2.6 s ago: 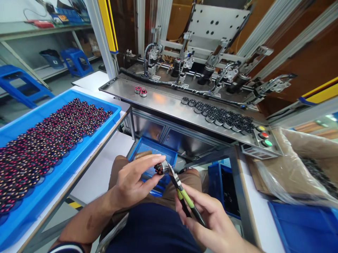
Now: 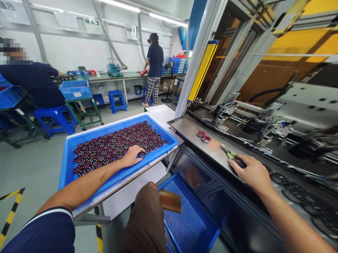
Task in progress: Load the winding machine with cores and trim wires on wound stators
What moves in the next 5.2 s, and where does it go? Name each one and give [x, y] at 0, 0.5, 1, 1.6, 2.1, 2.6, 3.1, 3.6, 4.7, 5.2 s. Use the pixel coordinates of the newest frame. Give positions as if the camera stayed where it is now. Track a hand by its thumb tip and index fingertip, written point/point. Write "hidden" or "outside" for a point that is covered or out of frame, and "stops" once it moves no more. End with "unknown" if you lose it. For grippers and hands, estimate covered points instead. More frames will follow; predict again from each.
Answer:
wound stator with red coils: [201, 134] [201, 134] [201, 134] [198, 129] [198, 190] outside outside outside outside outside
left hand: [142, 158]/[145, 153] [146, 150]/[146, 144] [189, 129]/[189, 124] [204, 122]/[202, 120] [201, 200]/[197, 168] outside/[248, 237] outside/[254, 239] outside/[261, 250] outside outside

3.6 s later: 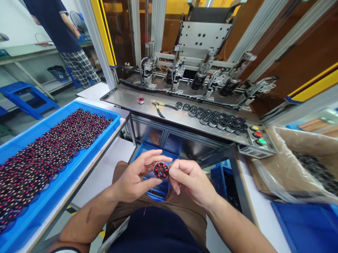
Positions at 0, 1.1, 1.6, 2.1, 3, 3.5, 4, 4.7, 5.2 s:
wound stator with red coils: [161, 170] [163, 174] [165, 176] [173, 184] [165, 175] [165, 168] [165, 168] [163, 172] [161, 172]
left hand: [161, 182]/[161, 151] [163, 185]/[161, 157] [166, 189]/[168, 168] [176, 199]/[167, 181] [162, 190]/[156, 167] [165, 195]/[167, 156] [173, 180]/[165, 159] [167, 174]/[168, 163] [165, 174]/[166, 162]
right hand: [173, 168]/[174, 180] [171, 172]/[176, 181] [174, 175]/[177, 183] [174, 181]/[175, 186] [168, 178]/[171, 185] [175, 172]/[176, 181] [176, 171]/[177, 180] [173, 173]/[173, 170] [172, 165]/[172, 171]

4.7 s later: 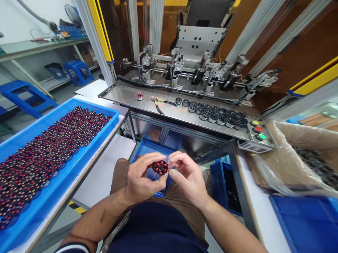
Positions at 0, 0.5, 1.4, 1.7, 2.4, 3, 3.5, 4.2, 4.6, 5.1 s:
left hand: [164, 169]/[165, 158] [162, 170]/[163, 157] [162, 171]/[158, 154] [161, 171]/[158, 154] [162, 174]/[163, 159] [163, 179]/[166, 162] [163, 173]/[163, 157] [170, 181]/[170, 163] [173, 180]/[166, 157] [168, 178]/[168, 159]
right hand: [170, 168]/[171, 165] [169, 161]/[170, 166] [168, 161]/[167, 162] [167, 165]/[169, 172] [169, 169]/[167, 167] [171, 171]/[167, 171] [169, 176]/[167, 180] [168, 179]/[165, 178] [175, 172]/[173, 172] [176, 166]/[173, 170]

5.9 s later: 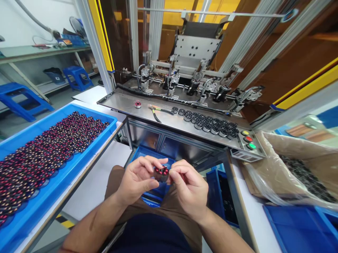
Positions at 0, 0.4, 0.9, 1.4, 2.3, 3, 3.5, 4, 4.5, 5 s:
left hand: [157, 183]/[152, 172] [164, 180]/[163, 170] [164, 184]/[165, 170] [163, 184]/[163, 169] [163, 179]/[166, 173] [159, 189]/[155, 165] [162, 184]/[163, 165] [161, 174]/[172, 176] [159, 161]/[174, 190] [167, 185]/[166, 165]
right hand: [171, 168]/[168, 176] [174, 175]/[171, 181] [169, 170]/[168, 181] [166, 170]/[167, 180] [173, 184]/[172, 181] [176, 173]/[172, 178] [179, 169]/[175, 176] [177, 170]/[174, 178] [176, 170]/[174, 178] [179, 167]/[177, 176]

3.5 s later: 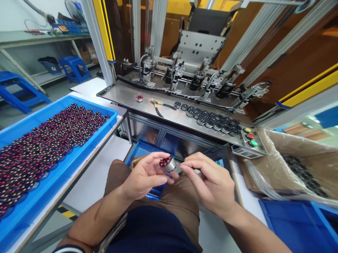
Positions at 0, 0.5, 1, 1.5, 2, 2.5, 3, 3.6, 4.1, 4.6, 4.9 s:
wound stator with red coils: [167, 164] [166, 167] [166, 172] [172, 170] [168, 159] [174, 168] [170, 171] [168, 173] [169, 177] [168, 174] [166, 180]
left hand: [167, 178]/[167, 160] [165, 168]/[176, 170] [162, 155]/[178, 184] [171, 180]/[169, 160] [169, 170]/[164, 156] [168, 185]/[165, 144] [170, 179]/[173, 162] [170, 183]/[171, 166] [170, 185]/[173, 168] [166, 179]/[174, 166] [164, 187]/[175, 176]
right hand: [184, 164]/[180, 170] [182, 165]/[179, 173] [181, 165]/[179, 173] [184, 162]/[183, 171] [172, 168]/[169, 181] [178, 176]/[165, 168] [173, 186]/[178, 171] [178, 174]/[180, 183] [184, 177]/[187, 185] [181, 189]/[185, 178] [180, 174]/[179, 183]

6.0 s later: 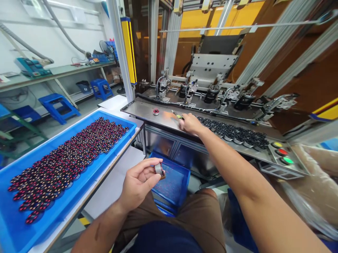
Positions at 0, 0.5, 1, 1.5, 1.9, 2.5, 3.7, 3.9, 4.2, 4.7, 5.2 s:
green and black wire cutters: [179, 117] [199, 191] [190, 201] [192, 203] [194, 204] [192, 201] [190, 198] [191, 195] [198, 192] [203, 209] [197, 205]
wound stator with red coils: [158, 169] [169, 168] [174, 174] [176, 174] [176, 176] [176, 178] [177, 180] [176, 179] [177, 178] [177, 176] [175, 176]
left hand: [160, 176]/[160, 163] [169, 174]/[169, 162] [175, 180]/[175, 167] [176, 181]/[178, 166] [175, 181]/[178, 170] [173, 181]/[179, 174] [174, 184]/[179, 179] [173, 183]/[177, 177] [176, 187]/[175, 166] [174, 182]/[181, 171] [171, 182]/[177, 169]
right hand: [177, 117]/[179, 117] [192, 203]/[191, 177] [184, 210]/[182, 183] [187, 210]/[183, 184] [191, 209]/[184, 186] [190, 208]/[184, 183] [190, 206]/[183, 180] [191, 203]/[184, 178] [195, 198]/[190, 176] [204, 229]/[193, 193] [200, 227]/[189, 191]

